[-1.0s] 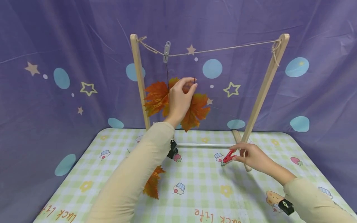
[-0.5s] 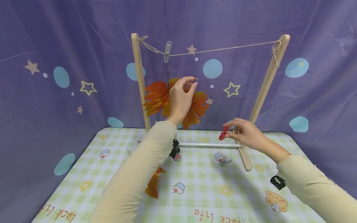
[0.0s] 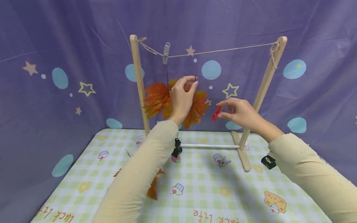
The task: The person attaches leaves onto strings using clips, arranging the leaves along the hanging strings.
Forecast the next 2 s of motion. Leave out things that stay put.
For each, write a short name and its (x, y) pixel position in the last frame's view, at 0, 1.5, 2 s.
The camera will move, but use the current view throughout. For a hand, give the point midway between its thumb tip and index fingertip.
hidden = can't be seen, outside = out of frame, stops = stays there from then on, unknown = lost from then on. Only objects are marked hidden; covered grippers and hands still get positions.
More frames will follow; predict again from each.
red clothespin: (216, 113) (204, 61) (201, 53)
left hand: (193, 79) (189, 74) (189, 73)
right hand: (214, 111) (203, 59) (200, 48)

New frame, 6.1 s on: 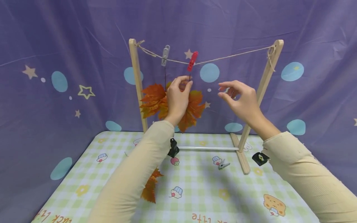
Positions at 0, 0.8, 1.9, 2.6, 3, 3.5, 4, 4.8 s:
left hand: (188, 79) (186, 80) (184, 87) (176, 107) (166, 117) (159, 129) (153, 138) (133, 147)
right hand: (215, 90) (217, 137) (223, 159) (221, 161) stops

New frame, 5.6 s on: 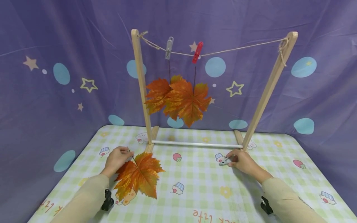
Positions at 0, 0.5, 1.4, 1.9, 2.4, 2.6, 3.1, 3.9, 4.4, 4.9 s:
orange maple leaf: (139, 174) (139, 175) (135, 178) (130, 182) (132, 181) (132, 181) (133, 179) (151, 166) (169, 154) (179, 149)
left hand: (127, 151) (126, 154) (126, 155) (124, 154) (125, 155) (126, 151) (129, 144) (140, 133) (153, 126) (170, 121)

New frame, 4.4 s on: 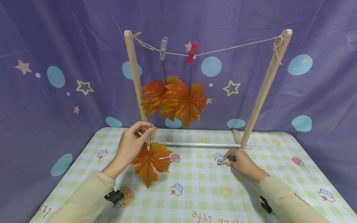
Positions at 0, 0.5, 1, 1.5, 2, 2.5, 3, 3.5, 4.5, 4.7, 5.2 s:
orange maple leaf: (151, 161) (167, 152) (182, 146) (200, 138) (212, 132) (219, 121) (222, 113) (224, 108) (228, 104) (230, 105) (231, 105)
gray clothespin: (223, 161) (223, 161) (223, 161) (223, 161) (223, 161) (223, 162) (226, 163) (231, 154) (238, 134) (239, 127) (246, 109)
left hand: (149, 128) (166, 122) (182, 117) (198, 111) (212, 103) (219, 92) (220, 85) (224, 80) (227, 72) stops
right hand: (222, 161) (221, 161) (221, 161) (221, 161) (222, 161) (221, 162) (224, 162) (229, 153) (237, 130) (239, 124) (244, 103)

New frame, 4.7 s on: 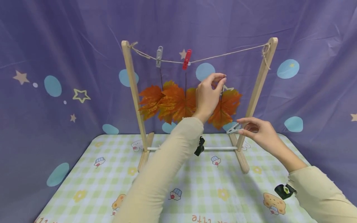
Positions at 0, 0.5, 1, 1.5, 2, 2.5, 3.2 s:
gray clothespin: (233, 129) (239, 111) (240, 93) (240, 77) (235, 68) (233, 63) hidden
left hand: (221, 77) (221, 76) (223, 75) (223, 73) (222, 71) (220, 69) unknown
right hand: (233, 126) (237, 106) (238, 89) (239, 74) (235, 65) (234, 60) unknown

